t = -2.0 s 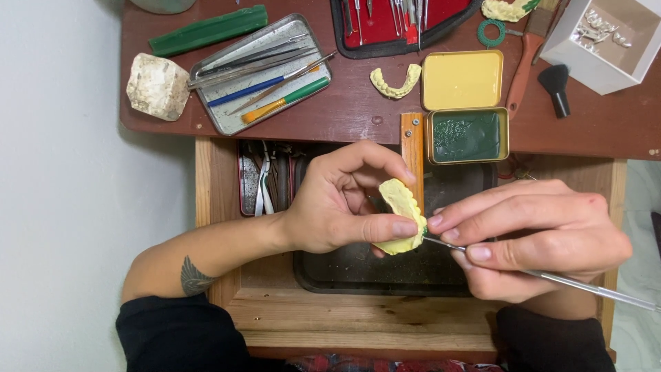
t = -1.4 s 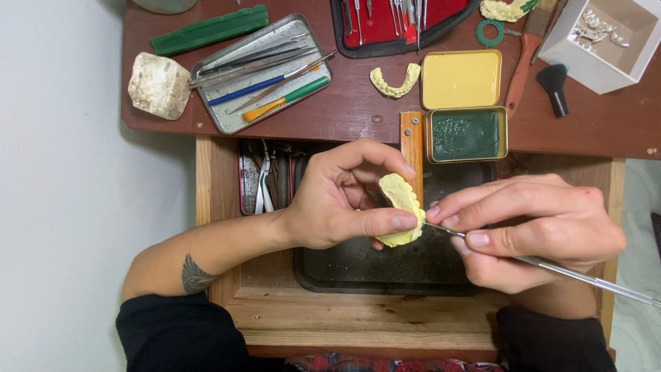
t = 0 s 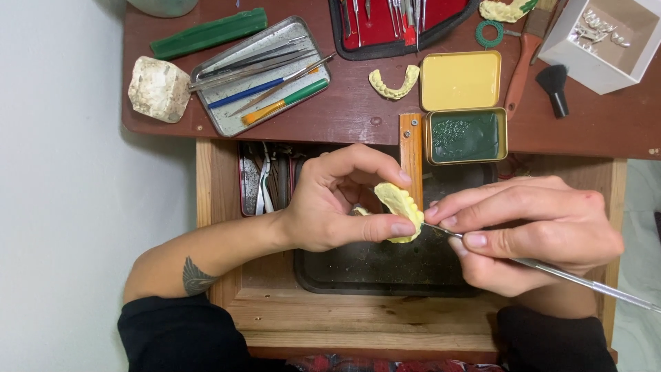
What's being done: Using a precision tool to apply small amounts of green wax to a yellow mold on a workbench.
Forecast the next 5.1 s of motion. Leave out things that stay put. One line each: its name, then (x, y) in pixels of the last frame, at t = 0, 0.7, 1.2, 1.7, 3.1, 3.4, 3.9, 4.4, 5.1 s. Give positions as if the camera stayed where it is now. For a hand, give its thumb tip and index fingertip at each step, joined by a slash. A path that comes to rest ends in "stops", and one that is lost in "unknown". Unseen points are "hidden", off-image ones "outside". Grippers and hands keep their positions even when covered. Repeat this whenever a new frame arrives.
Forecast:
left hand: (406, 234)/(402, 183) (402, 198)/(410, 163) (407, 199)/(414, 168) (403, 203)/(416, 171) (403, 233)/(393, 190) (404, 240)/(396, 200) (409, 243)/(399, 208) (409, 245)/(398, 211) (406, 245)/(393, 207)
right hand: (452, 231)/(470, 245) (443, 236)/(459, 243) (441, 239)/(457, 241) (443, 223)/(464, 239) (452, 243)/(470, 242) (450, 234)/(469, 236) (453, 242)/(473, 243) (470, 238)/(490, 236) (451, 238)/(473, 236)

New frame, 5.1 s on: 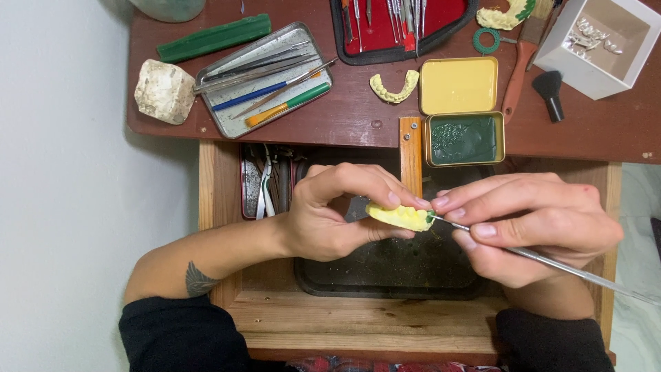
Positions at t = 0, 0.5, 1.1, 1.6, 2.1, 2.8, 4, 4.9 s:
yellow dental mold with green wax spot: (401, 217) (401, 211) (401, 208) (400, 210) (401, 213) (403, 212) (410, 229) (417, 234)
left hand: (408, 243)/(396, 204) (408, 236)/(395, 192) (409, 232)/(398, 187) (409, 236)/(396, 192) (407, 238)/(395, 194) (405, 235)/(390, 191) (407, 246)/(406, 249) (407, 254)/(413, 249)
right hand: (452, 236)/(473, 233) (449, 236)/(470, 234) (449, 236)/(469, 239) (454, 239)/(469, 241) (454, 238)/(472, 236) (453, 229)/(473, 233) (461, 236)/(488, 235) (453, 227)/(484, 241)

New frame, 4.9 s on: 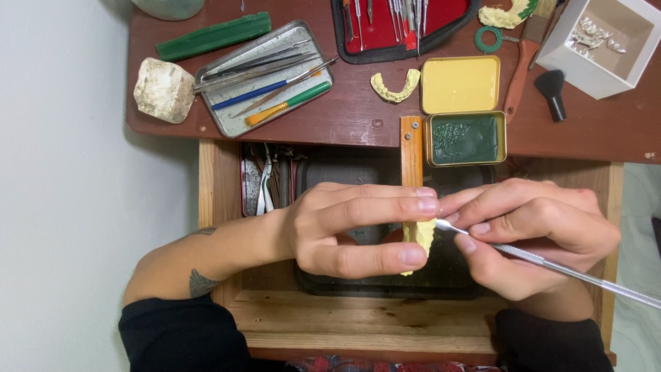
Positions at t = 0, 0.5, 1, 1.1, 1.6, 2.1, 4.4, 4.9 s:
yellow dental mold with green wax spot: (418, 235) (392, 160) (399, 154) (402, 159) (384, 106) (376, 94) stops
metal wax carver with flat blade: (549, 265) (562, 228) (562, 224) (577, 167) (448, 49) (398, 37) hidden hidden
left hand: (408, 255)/(415, 251) (381, 198)/(374, 115) (387, 184)/(394, 105) (393, 183)/(415, 126) (372, 116)/(385, 96) (365, 106)/(372, 92) stops
right hand: (455, 228)/(486, 242) (461, 229)/(479, 225) (469, 237)/(457, 237) (487, 228)/(478, 212) (440, 100)/(457, 86) (407, 89)/(436, 84) (398, 16)/(402, 3) (408, 26)/(400, 13)

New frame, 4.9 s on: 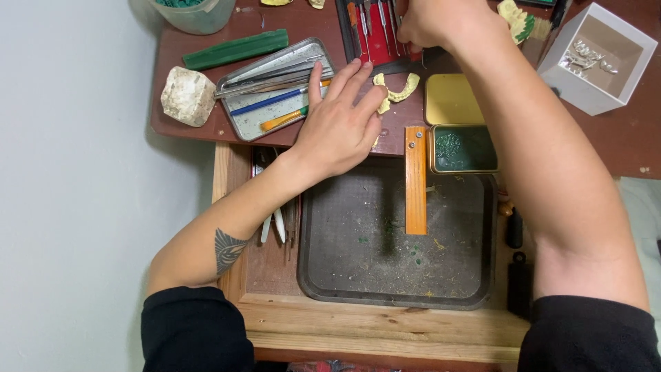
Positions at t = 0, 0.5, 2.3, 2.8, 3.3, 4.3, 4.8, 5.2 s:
yellow dental mold with green wax spot: (383, 106) (384, 107) (383, 108) (381, 106) (378, 109) (399, 159) (396, 194) (400, 210)
thin metal tool with curved tip: hidden hidden hidden hidden (438, 42) (595, 132) (534, 198) (519, 242)
left hand: (373, 115)/(379, 104) (375, 116)/(379, 103) (373, 116)/(377, 106) (373, 115)/(379, 101) (370, 116)/(378, 105) (398, 153)/(418, 130) (398, 195)/(414, 157) (400, 218)/(417, 177)

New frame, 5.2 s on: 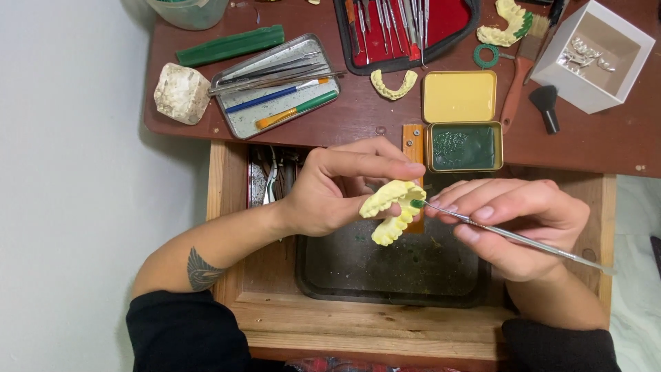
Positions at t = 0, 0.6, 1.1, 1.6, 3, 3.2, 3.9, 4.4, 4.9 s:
yellow dental mold with green wax spot: (398, 207) (393, 255) (401, 225) (408, 235) (410, 246) stops
thin metal tool with curved tip: (516, 238) (529, 293) (527, 260) (536, 266) (530, 252) (531, 256) (531, 233) (529, 246) (530, 236)
left hand: (397, 214)/(414, 174) (389, 267)/(417, 216) (399, 233)/(415, 189) (396, 239)/(410, 195) (399, 249)/(410, 206) (400, 249)/(412, 203) (402, 253)/(414, 211) stops
right hand: (458, 233)/(478, 218) (468, 288)/(493, 280) (465, 251)/(483, 239) (460, 241)/(482, 237) (462, 244)/(487, 238) (460, 243)/(487, 239) (457, 236)/(478, 231) (454, 239)/(484, 235) (460, 241)/(479, 235)

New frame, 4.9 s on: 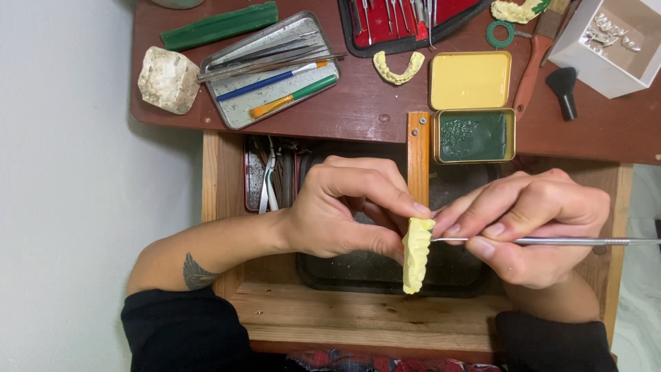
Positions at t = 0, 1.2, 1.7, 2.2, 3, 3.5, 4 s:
yellow dental mold with green wax spot: (416, 254) (415, 241) (407, 231) (408, 231) (406, 229) (407, 227) (413, 238)
thin metal tool with curved tip: (547, 241) (527, 287) (544, 252) (541, 249) (537, 248) (523, 271) (535, 314)
left hand: (405, 258)/(420, 211) (404, 248)/(402, 202) (400, 236)/(418, 190) (404, 228)/(424, 190) (401, 219)/(421, 189) (405, 224)/(421, 184) (404, 238)/(413, 199)
right hand: (468, 243)/(490, 238) (438, 263)/(453, 258) (464, 253)/(496, 241) (445, 248)/(479, 241) (454, 247)/(490, 240) (440, 248)/(465, 250) (448, 269)/(451, 260)

